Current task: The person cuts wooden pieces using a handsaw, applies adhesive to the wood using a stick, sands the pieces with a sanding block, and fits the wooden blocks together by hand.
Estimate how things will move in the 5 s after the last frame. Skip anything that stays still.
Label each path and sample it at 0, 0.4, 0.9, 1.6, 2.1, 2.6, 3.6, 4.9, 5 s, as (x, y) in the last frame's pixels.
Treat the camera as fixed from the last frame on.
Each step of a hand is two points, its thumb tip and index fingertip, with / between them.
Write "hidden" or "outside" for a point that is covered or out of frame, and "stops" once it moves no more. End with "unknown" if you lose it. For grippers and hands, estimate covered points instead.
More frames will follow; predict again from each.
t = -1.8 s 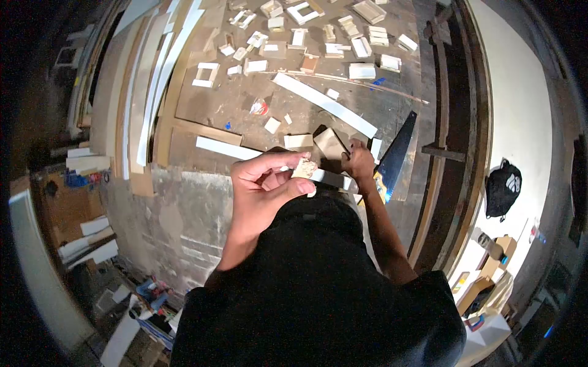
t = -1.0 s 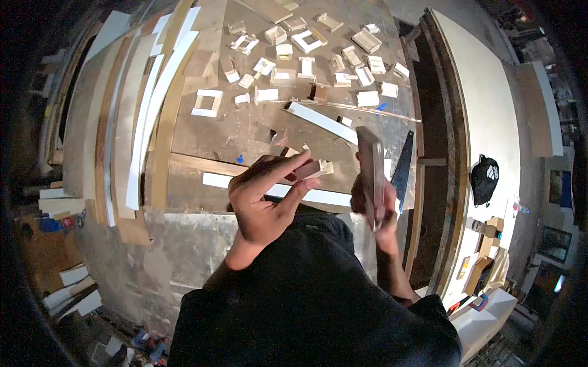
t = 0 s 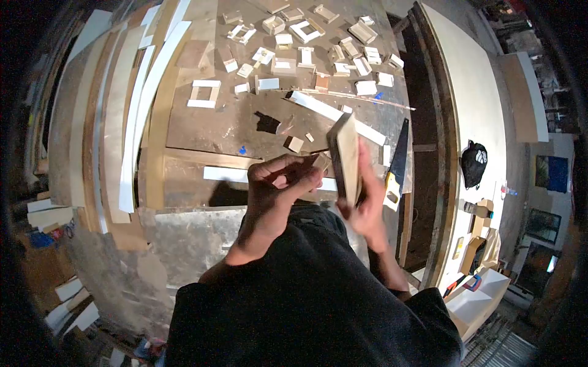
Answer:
small wooden block piece: (319, 164) (318, 178) (305, 179) (314, 200) (315, 196) (309, 192) (313, 177) (291, 162) (289, 162)
wooden sanding block: (345, 161) (349, 156) (366, 170) (332, 184) (340, 198) (362, 190) (337, 185) (324, 181) (315, 156)
left hand: (314, 172)/(317, 163) (310, 178)/(318, 171) (305, 187)/(303, 165) (313, 206)/(314, 190) (315, 202)/(316, 189) (315, 198)/(319, 173) (309, 180)/(306, 173) (281, 164)/(280, 155) (290, 168)/(289, 162)
right hand: (338, 196)/(363, 141) (341, 197)/(370, 140) (353, 217)/(383, 149) (347, 224)/(343, 173) (347, 242)/(340, 182) (368, 223)/(356, 165) (334, 224)/(336, 165) (324, 215)/(322, 160) (317, 195)/(315, 145)

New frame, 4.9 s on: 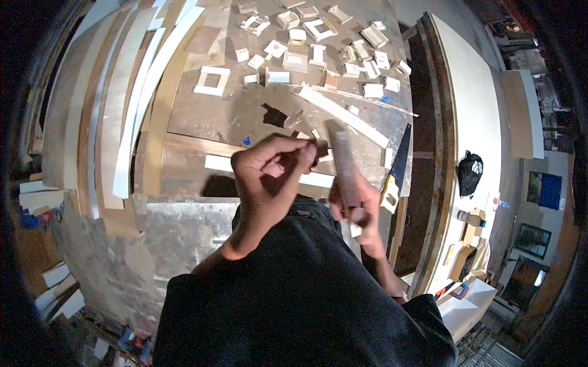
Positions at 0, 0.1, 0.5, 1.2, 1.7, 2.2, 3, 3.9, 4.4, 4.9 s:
small wooden block piece: (321, 150) (319, 150) (312, 149) (306, 158) (308, 162) (331, 174) (310, 142) (322, 166) (321, 177) (243, 161)
wooden sanding block: (345, 174) (340, 148) (328, 143) (329, 158) (348, 171) (349, 171) (358, 147) (368, 149) (333, 158) (366, 149)
left hand: (312, 152)/(310, 143) (320, 157)/(318, 151) (302, 142)/(304, 141) (309, 166)/(310, 158) (300, 168)/(301, 156) (330, 178)/(327, 161) (303, 146)/(303, 135) (315, 163)/(323, 174) (314, 173)/(318, 189) (240, 168)/(240, 153)
right hand: (346, 208)/(342, 154) (344, 186)/(337, 139) (333, 174)/(339, 133) (326, 206)/(337, 144) (345, 227)/(356, 156) (349, 218)/(350, 155) (371, 191)/(353, 152) (371, 196)/(378, 134) (345, 204)/(347, 150) (359, 162)/(374, 149)

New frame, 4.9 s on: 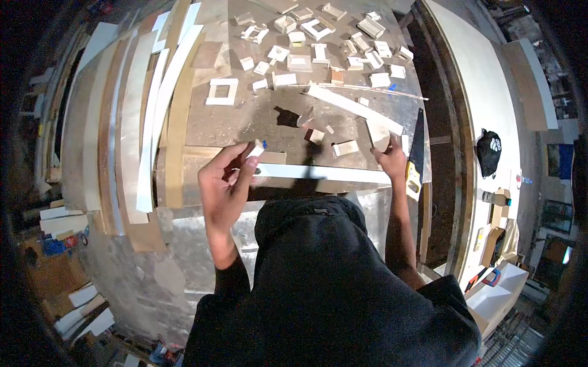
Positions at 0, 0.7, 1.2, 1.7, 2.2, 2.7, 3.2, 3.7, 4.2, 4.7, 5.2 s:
small wooden block piece: (255, 152) (273, 167) (300, 157) (338, 171) (349, 167) (312, 140) (283, 105) (323, 109) (300, 121) (293, 133) (297, 135)
wooden sanding block: (379, 136) (382, 149) stops
left hand: (253, 159)/(252, 146) (275, 172)/(271, 173) (303, 167)/(299, 160) (338, 177)/(337, 170) (343, 172)/(344, 163) (303, 146)/(320, 122) (285, 124)/(293, 84) (316, 125)/(324, 88) (304, 127)/(300, 116) (299, 140)/(293, 130) (305, 149)/(305, 146)
right hand: (375, 150)/(388, 135) (373, 159)/(390, 152) (379, 155)/(393, 142) (339, 191)/(336, 159) (362, 178)/(360, 147) (331, 97)/(330, 94) (302, 94)/(295, 80) (331, 106)/(330, 98) (348, 95)/(352, 109) (308, 109)/(313, 105) (313, 111)/(313, 109)

